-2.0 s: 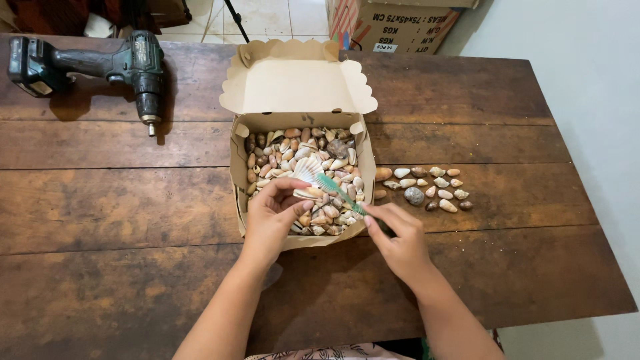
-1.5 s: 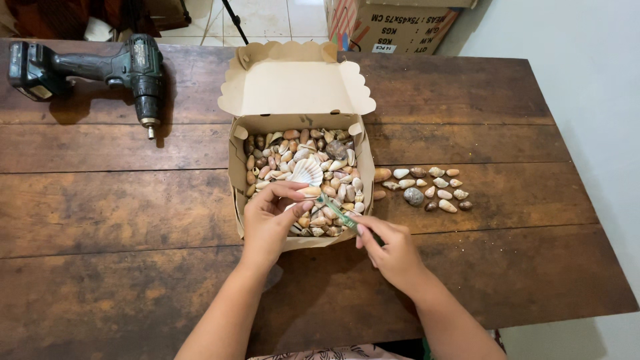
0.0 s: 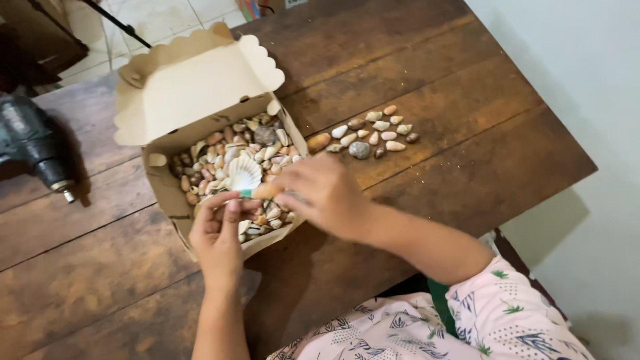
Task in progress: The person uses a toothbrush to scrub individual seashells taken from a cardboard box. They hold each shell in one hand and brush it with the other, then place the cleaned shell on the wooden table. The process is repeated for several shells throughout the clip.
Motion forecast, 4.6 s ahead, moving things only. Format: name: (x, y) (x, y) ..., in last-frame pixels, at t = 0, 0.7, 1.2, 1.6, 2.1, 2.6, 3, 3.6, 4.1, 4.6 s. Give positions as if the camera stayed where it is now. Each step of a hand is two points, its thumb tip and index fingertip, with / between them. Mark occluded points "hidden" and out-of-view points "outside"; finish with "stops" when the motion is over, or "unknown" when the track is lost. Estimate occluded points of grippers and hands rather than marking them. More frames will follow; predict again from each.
green toothbrush: (256, 194) (294, 190) (295, 190) (295, 190) (271, 195) (283, 168) (315, 129) (302, 137) (303, 140) (285, 159)
orange oval seashell: (267, 190) (337, 164) (330, 162) (326, 165) (324, 168) (320, 172) (317, 175) hidden hidden hidden
left hand: (233, 201)/(238, 193) (232, 199)/(237, 193) (235, 200)/(242, 194) (235, 200)/(242, 194) (230, 203)/(237, 194) (224, 204)/(231, 196) (283, 179)/(284, 173) (294, 162)/(296, 161) (294, 170)/(295, 164) (243, 188)/(240, 173)
right hand: (273, 197)/(270, 190) (345, 164)/(341, 157) (337, 161)/(337, 153) (335, 167)/(332, 156) (288, 198)/(287, 184) (296, 179)/(289, 168) (323, 149)/(320, 133) (314, 155)/(309, 139) (312, 156)/(310, 141) (302, 168)/(289, 158)

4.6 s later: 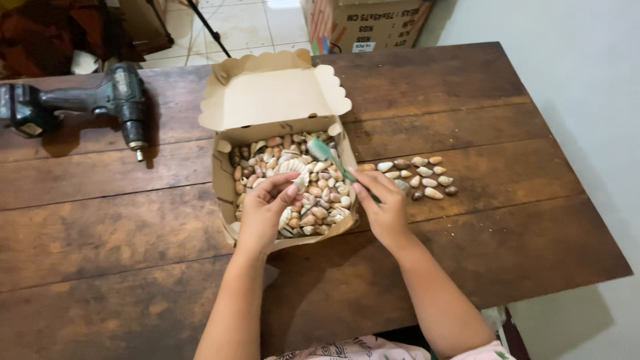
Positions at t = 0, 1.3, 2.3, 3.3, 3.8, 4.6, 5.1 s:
green toothbrush: (343, 171) (321, 187) (324, 185) (326, 186) (318, 202) (326, 186) (324, 186)
small white seashell: (299, 182) (284, 182) (289, 183) (287, 185) (282, 187) (292, 182) (291, 184)
left hand: (296, 187)/(296, 173) (286, 184)/(281, 173) (293, 190)/(275, 164) (279, 184)/(281, 178) (271, 178)/(278, 181) (282, 183)/(284, 175) (282, 182)/(283, 177)
right hand: (354, 183)/(347, 171) (341, 197)/(332, 190) (344, 196)/(335, 190) (342, 197)/(334, 188) (334, 208)/(328, 201) (342, 195)/(337, 188) (341, 195)/(333, 187)

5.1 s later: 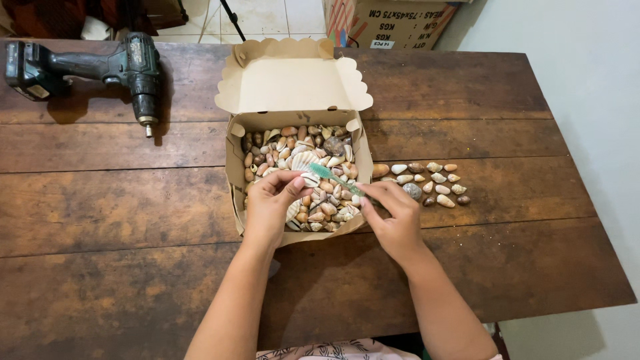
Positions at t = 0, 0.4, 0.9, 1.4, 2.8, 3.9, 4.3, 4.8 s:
green toothbrush: (345, 185) (339, 191) (341, 187) (332, 197) (343, 187) (345, 185) (349, 181) (344, 188)
left hand: (301, 177)/(301, 172) (299, 174)/(298, 165) (298, 178)/(297, 171) (295, 177)/(297, 172) (308, 185)/(291, 160) stops
right hand: (361, 197)/(355, 187) (356, 203)/(351, 195) (354, 200)/(348, 190) (349, 208)/(343, 200) (357, 202)/(351, 193) (362, 200)/(354, 191) (363, 197)/(357, 187) (356, 203)/(349, 191)

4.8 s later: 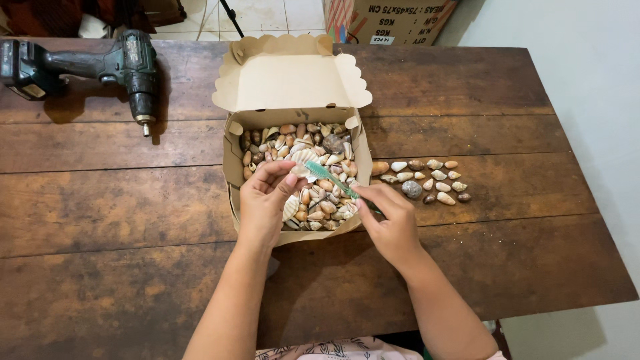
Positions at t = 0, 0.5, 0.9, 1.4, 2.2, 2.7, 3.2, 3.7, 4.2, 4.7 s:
green toothbrush: (343, 186) (317, 198) (334, 198) (363, 199) (358, 185) (348, 198) (340, 210) (324, 201) (339, 175) (337, 176)
small white seashell: (299, 171) (305, 174) (337, 204) (429, 188) (401, 187) (395, 190) stops
left hand: (294, 175)/(291, 163) (304, 179)/(299, 165) (335, 210)/(329, 192) (364, 216)/(367, 212) (341, 193)/(344, 189) (328, 195)/(334, 197) (341, 221)/(343, 227) (273, 180)/(271, 175) (276, 168)/(281, 155) (285, 165)/(285, 157)
right hand: (356, 201)/(348, 189) (337, 203)/(332, 197) (336, 212)/(334, 196) (426, 197)/(431, 182) (401, 192)/(404, 181) (349, 234)/(349, 228) (314, 271)/(312, 268) (343, 209)/(341, 197) (357, 196)/(353, 185) (347, 193)/(345, 182)

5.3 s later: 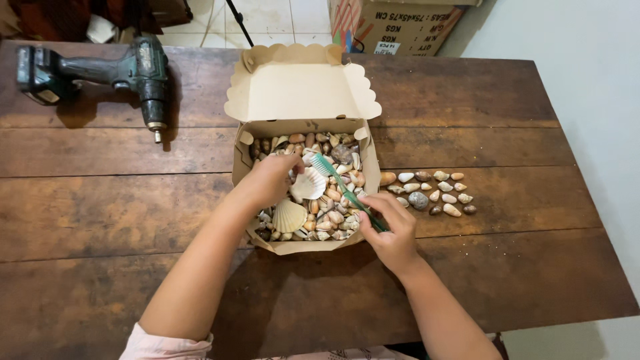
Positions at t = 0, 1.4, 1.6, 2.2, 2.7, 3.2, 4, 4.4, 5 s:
green toothbrush: (349, 194) (344, 201) (347, 198) (365, 191) (360, 194) (362, 190) (348, 201) stops
small tan striped seashell: (299, 163) (310, 199) (315, 197) (317, 195) (315, 194) (315, 194) (312, 198) (309, 195) (307, 195)
left hand: (289, 184)/(296, 175) (315, 202)/(306, 176) (316, 203)/(304, 182) (316, 201)/(301, 184) (315, 200)/(299, 185) (314, 201)/(298, 186) (317, 203)/(301, 183) (312, 199)/(295, 185) (311, 199)/(293, 185)
right hand: (359, 208)/(356, 200) (367, 211)/(361, 205) (369, 207)/(363, 202) (384, 203)/(379, 196) (380, 203)/(375, 197) (379, 200)/(374, 194) (369, 210)/(364, 206) (364, 212)/(360, 206) (361, 215)/(357, 208)

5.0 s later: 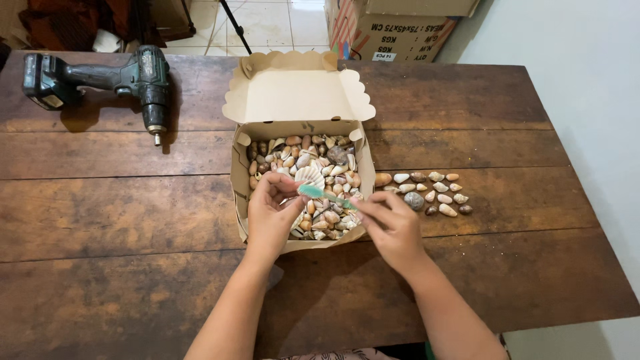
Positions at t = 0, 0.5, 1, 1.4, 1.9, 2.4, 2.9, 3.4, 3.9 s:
green toothbrush: (338, 200) (345, 195) (353, 189) (350, 191) (346, 193) (343, 200) (342, 199) (336, 205) (339, 198)
left hand: (306, 197)/(288, 183) (305, 196)/(290, 184) (308, 199)/(293, 184) (309, 193)/(302, 184) (306, 195)/(302, 186) (301, 189)/(301, 180) (312, 200)/(302, 186) stops
right hand: (356, 212)/(351, 205) (360, 209)/(356, 201) (370, 205)/(366, 197) (366, 206)/(361, 198) (362, 209)/(358, 199) (359, 211)/(354, 201) (360, 213)/(357, 206) (357, 215)/(351, 210) (358, 210)/(354, 205)

